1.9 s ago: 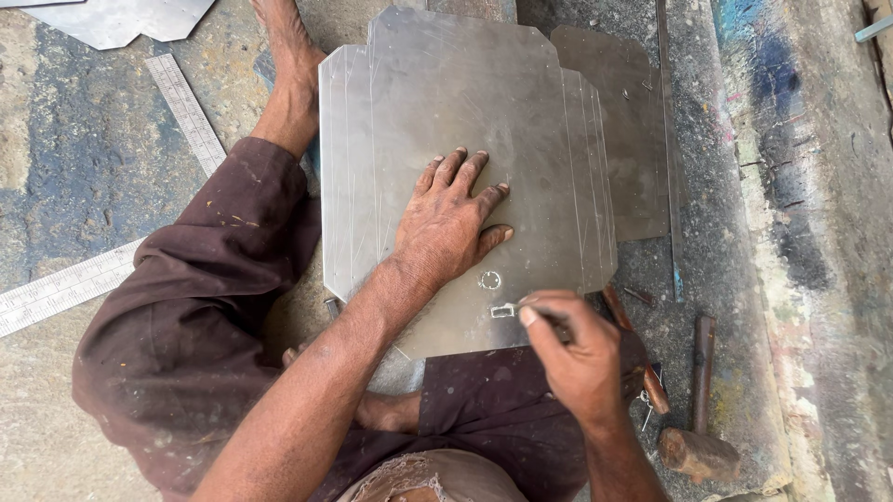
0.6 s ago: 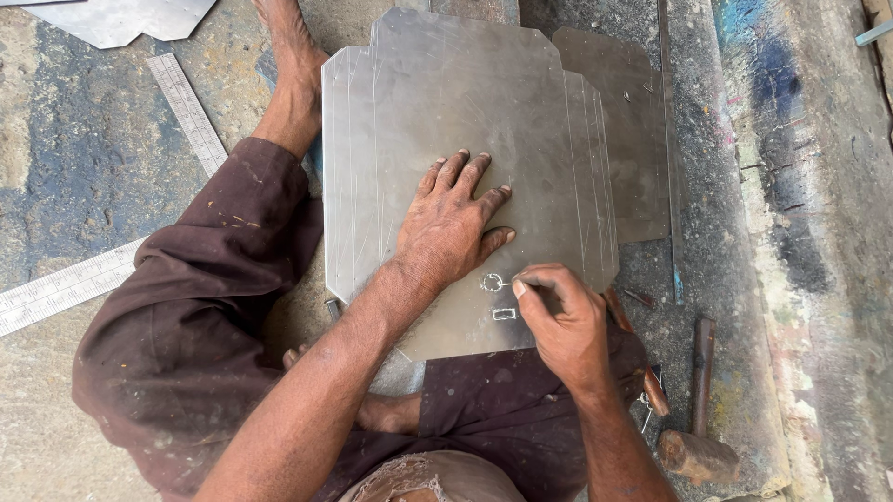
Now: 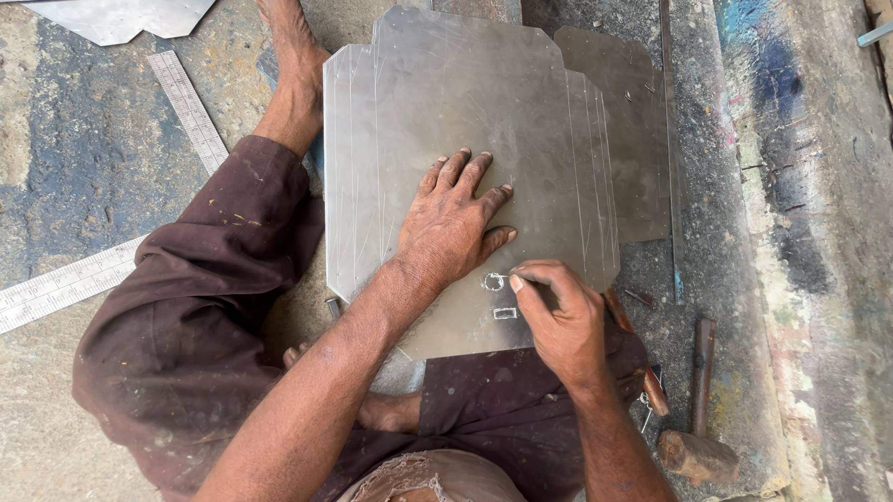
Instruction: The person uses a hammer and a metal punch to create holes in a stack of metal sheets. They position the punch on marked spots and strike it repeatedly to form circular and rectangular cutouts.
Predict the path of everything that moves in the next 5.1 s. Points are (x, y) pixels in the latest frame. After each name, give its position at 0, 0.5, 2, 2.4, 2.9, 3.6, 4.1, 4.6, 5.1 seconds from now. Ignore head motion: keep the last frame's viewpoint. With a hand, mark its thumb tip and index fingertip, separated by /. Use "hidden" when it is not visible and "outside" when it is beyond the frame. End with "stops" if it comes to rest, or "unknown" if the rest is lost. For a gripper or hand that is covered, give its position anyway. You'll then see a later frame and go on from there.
thin marking stick: (527, 279) (517, 279) (522, 237) (519, 224) (525, 186) (541, 177) (524, 71) (548, 65) (482, 250)
left hand: (511, 240)/(505, 189) (513, 236)/(506, 187) (510, 193)/(503, 144) (513, 183)/(506, 135) (520, 152)/(513, 104) (525, 137)/(518, 90) (507, 43)/outside (521, 31)/outside (580, 46)/outside
right hand: (517, 285)/(519, 279) (507, 281)/(508, 275) (511, 243)/(511, 237) (508, 229)/(509, 223) (516, 196)/(517, 189) (534, 179)/(534, 173) (513, 76)/(518, 64) (549, 80)/(552, 57) (482, 252)/(481, 251)

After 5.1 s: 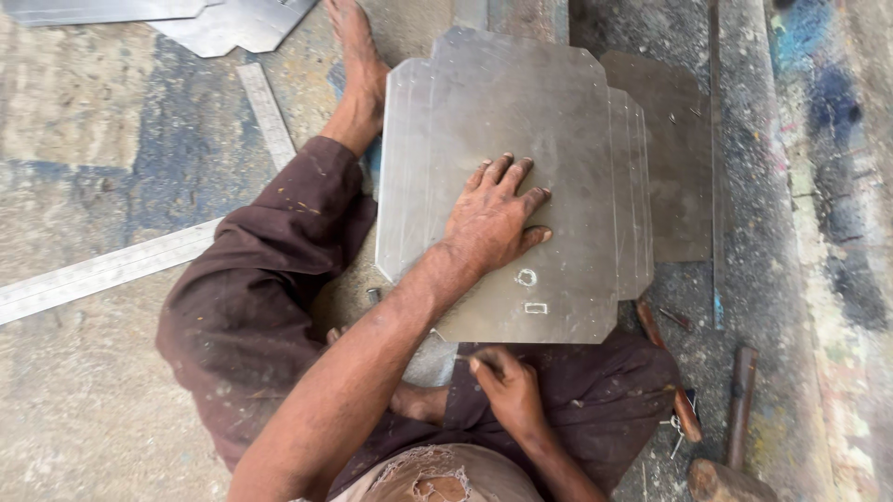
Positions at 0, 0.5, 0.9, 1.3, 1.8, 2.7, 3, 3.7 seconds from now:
metal template sheet with two holes: (516, 188) (516, 188) (516, 188) (481, 252) (503, 293) (519, 323) (524, 329) (531, 338)
left hand: (544, 237)/(543, 193) (523, 350)/(531, 281) (319, 357)/(291, 312) (360, 346)/(348, 317) (407, 407)/(385, 365) (429, 431)/(387, 384) (440, 432)/(392, 382) (388, 468)/(386, 448)
right hand: (473, 362)/(474, 360) (422, 418)/(424, 401) (480, 475)/(483, 463) (694, 424)/(655, 384) (762, 451)/(690, 396) (763, 436)/(699, 393) (751, 433)/(693, 397) (666, 491)/(645, 464)

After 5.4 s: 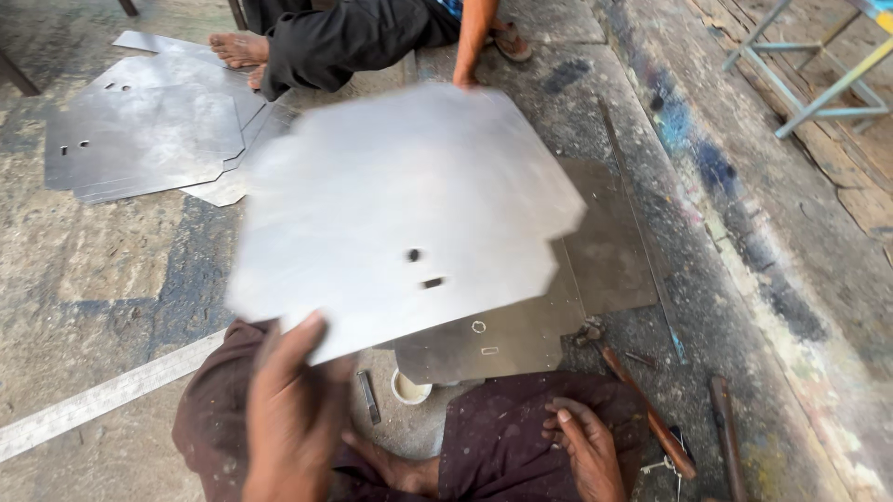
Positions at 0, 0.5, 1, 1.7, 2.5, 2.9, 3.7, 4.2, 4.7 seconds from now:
metal template sheet with two holes: (407, 216) (119, 364) (147, 364) stops
notched metal sheet with white marks: (495, 342) (495, 342) (495, 342) (451, 223) (446, 217) stops
short steel punch: (370, 396) (370, 396) (370, 396) (355, 378) (340, 359) (351, 369) (336, 295) (452, 258) (453, 264)
ball-peen hammer with red handle: (631, 393) (631, 393) (631, 393) (631, 393) (631, 393) (608, 376) (694, 375) (626, 408) (630, 409)
left hand: (314, 322)/(319, 300) (177, 430)/(183, 411) (226, 412)/(227, 406) (387, 296)/(382, 297) (365, 333)/(349, 327) (387, 355)/(365, 357) (365, 284)/(364, 281) (469, 258)/(462, 258) (467, 257)/(462, 258)
right hand: (566, 410)/(554, 403) (553, 410)/(545, 400) (562, 361)/(550, 357) (534, 302)/(535, 296) (603, 295)/(603, 294) (620, 352)/(619, 352) (664, 343)/(654, 349) (599, 414)/(601, 416) (596, 410)/(597, 412)

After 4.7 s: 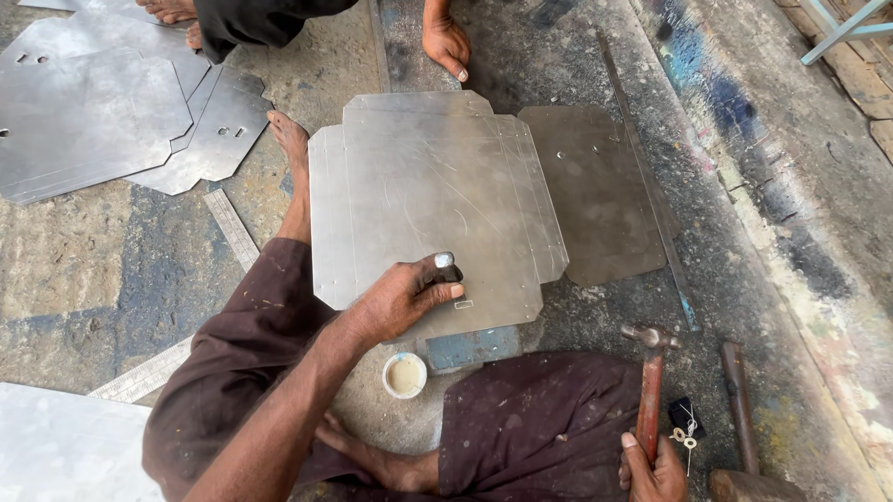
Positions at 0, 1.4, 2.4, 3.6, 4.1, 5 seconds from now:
short steel punch: (446, 269) (448, 278) (455, 300) (460, 296) (464, 288) (463, 287)
ball-peen hammer with red handle: (650, 393) (601, 356) outside (578, 321) (612, 297) (610, 307)
left hand: (462, 291)/(457, 286) (459, 302)/(449, 294) (465, 327)/(453, 312) (471, 322)/(458, 308) (476, 318)/(463, 305) (478, 313)/(466, 300)
right hand: (627, 438)/(627, 436) (613, 446)/(621, 390) (746, 450)/(742, 408) (652, 431)/(652, 347) (662, 408)/(662, 334) (663, 412)/(666, 345)

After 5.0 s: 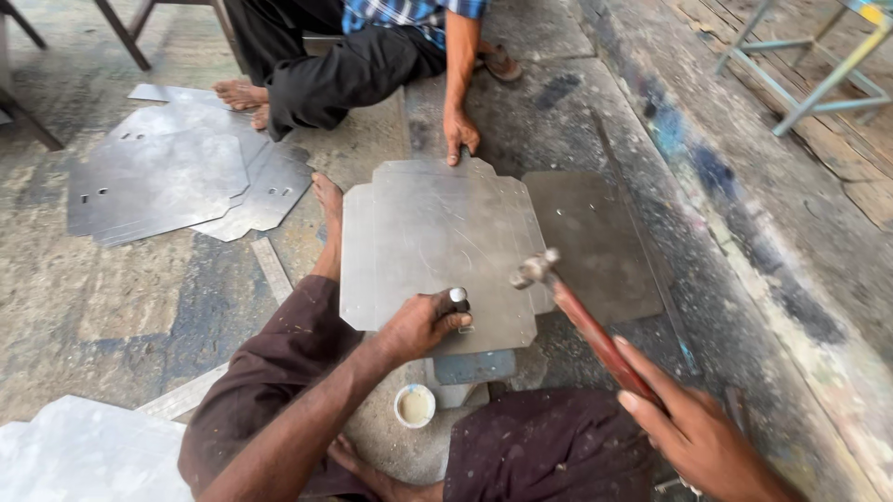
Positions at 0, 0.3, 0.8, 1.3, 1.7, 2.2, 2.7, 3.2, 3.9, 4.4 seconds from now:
short steel punch: (459, 301) (468, 303) (466, 303) (473, 300) (477, 302) (465, 301) (457, 300) (444, 297) (434, 297) (437, 302)
ball-peen hammer with red handle: (586, 323) (833, 448) (631, 300) (584, 310) (835, 304) (613, 308) (540, 327) (583, 315) (562, 324) (566, 342)
left hand: (469, 318)/(461, 311) (475, 323)/(463, 313) (476, 323)/(466, 314) (480, 320)/(470, 310) (481, 324)/(468, 314) (473, 322)/(463, 313) (464, 321)/(454, 312) (453, 314)/(446, 312) (449, 319)/(445, 316) (447, 322)/(446, 318)
right hand: (629, 408)/(631, 351) (702, 393)/(707, 370) (677, 402)/(684, 332) (627, 398)/(629, 339) (767, 394)/(757, 372) (652, 423)/(657, 351) (584, 403)/(583, 348) (628, 414)/(634, 346) (598, 409)/(603, 344) (606, 431)/(612, 369)

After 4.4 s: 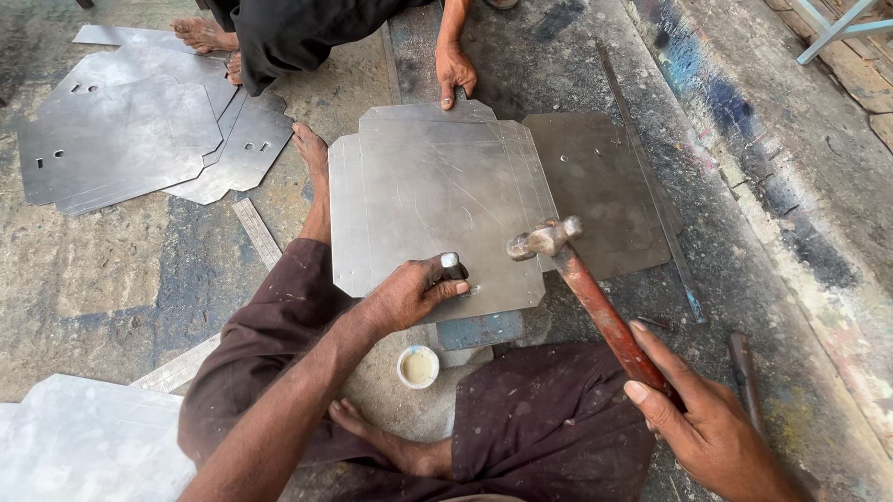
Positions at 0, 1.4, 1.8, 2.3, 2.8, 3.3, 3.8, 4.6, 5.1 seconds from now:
short steel punch: (452, 266) (467, 281) (475, 282) (473, 287) (481, 281) (485, 277) (480, 272) (475, 274) (462, 273)
ball-peen hammer with red handle: (593, 304) (656, 275) (553, 318) (548, 322) (585, 312) outside (652, 278) (768, 262) (642, 268)
left hand: (465, 288)/(461, 282) (477, 301)/(467, 290) (482, 299)/(473, 281) (485, 302)/(475, 284) (490, 300)/(478, 282) (495, 298)/(479, 285) (494, 296)/(480, 284) (484, 294)/(474, 282) (474, 292)/(465, 283)
right hand: (638, 395)/(643, 331) (705, 382)/(717, 329) (624, 396)/(611, 329) (638, 393)/(621, 339) (668, 382)/(648, 330) (769, 396)/(795, 297) (688, 378)/(703, 308) (728, 377)/(749, 308) (684, 378)/(694, 299)

